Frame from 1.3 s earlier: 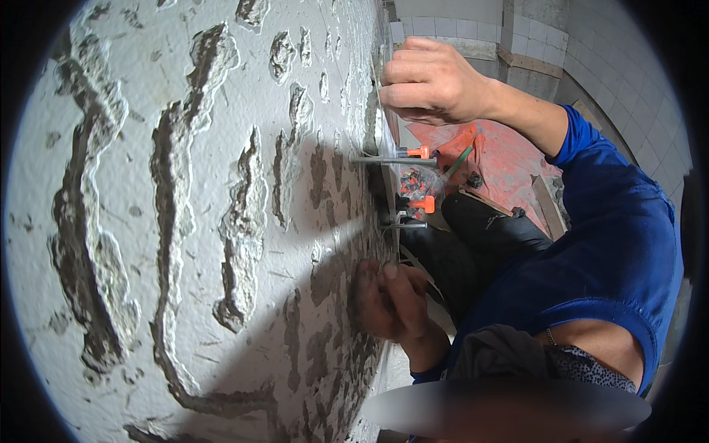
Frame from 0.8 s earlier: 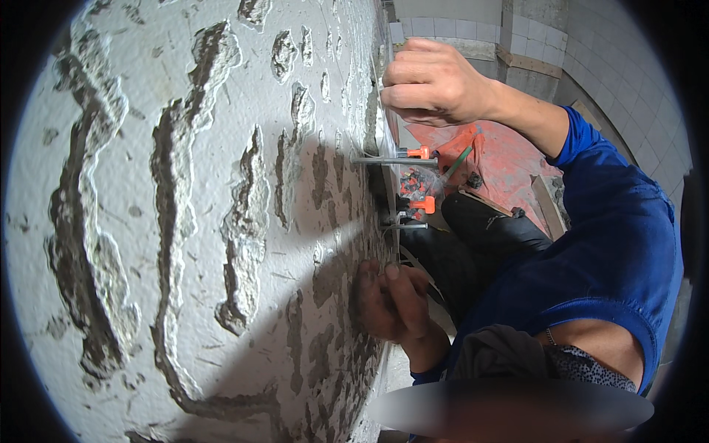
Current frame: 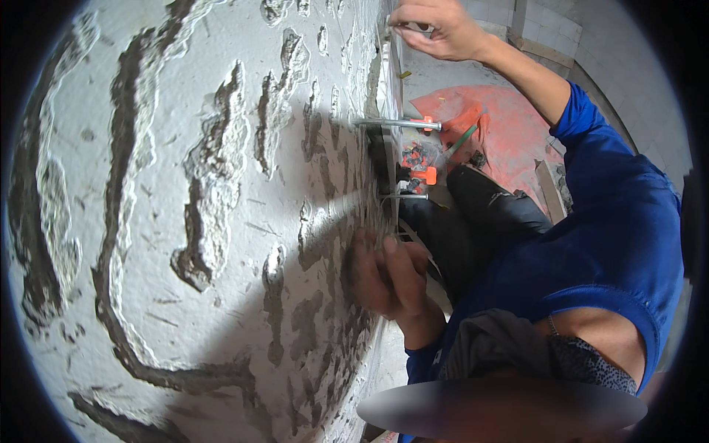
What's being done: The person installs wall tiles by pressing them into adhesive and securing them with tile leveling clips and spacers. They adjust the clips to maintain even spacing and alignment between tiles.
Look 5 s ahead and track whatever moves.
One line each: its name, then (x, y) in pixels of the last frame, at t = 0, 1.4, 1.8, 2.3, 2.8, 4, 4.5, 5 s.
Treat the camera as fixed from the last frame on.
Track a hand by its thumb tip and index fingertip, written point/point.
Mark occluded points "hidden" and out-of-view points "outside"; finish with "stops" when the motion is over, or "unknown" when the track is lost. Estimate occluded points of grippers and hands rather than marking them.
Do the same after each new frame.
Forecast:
left hand: (378, 251)/(380, 237) (281, 298)/(267, 303) (274, 269)/(255, 275) (259, 290)/(244, 295) (284, 323)/(224, 340) outside unknown
right hand: (405, 28)/(399, 20) (421, 222)/(415, 213) (424, 217)/(419, 215) (427, 208)/(422, 205) (387, 135)/(392, 139) (515, 146)/(486, 142) outside/(431, 442) outside

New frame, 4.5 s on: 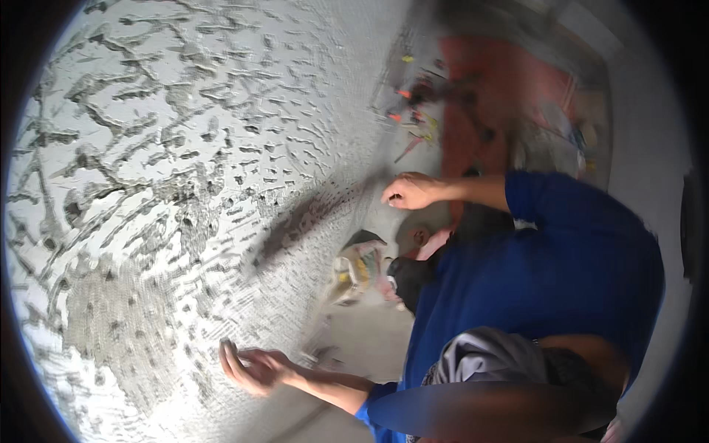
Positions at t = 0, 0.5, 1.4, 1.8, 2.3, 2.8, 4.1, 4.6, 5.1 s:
left hand: (238, 354)/(228, 345) (229, 350)/(228, 340) (249, 353)/(252, 350) (250, 355)/(252, 353) (246, 360)/(251, 357) (231, 358)/(233, 357) (234, 357)/(236, 352) (231, 351)/(226, 341) (281, 342)/(274, 327)
right hand: (395, 201)/(386, 198) (422, 259)/(419, 250) (416, 268)/(414, 258) (466, 282)/(463, 276) (454, 315)/(453, 316) (441, 322)/(442, 323) (445, 341)/(443, 330) (485, 332)/(484, 334) (463, 206)/(462, 200)

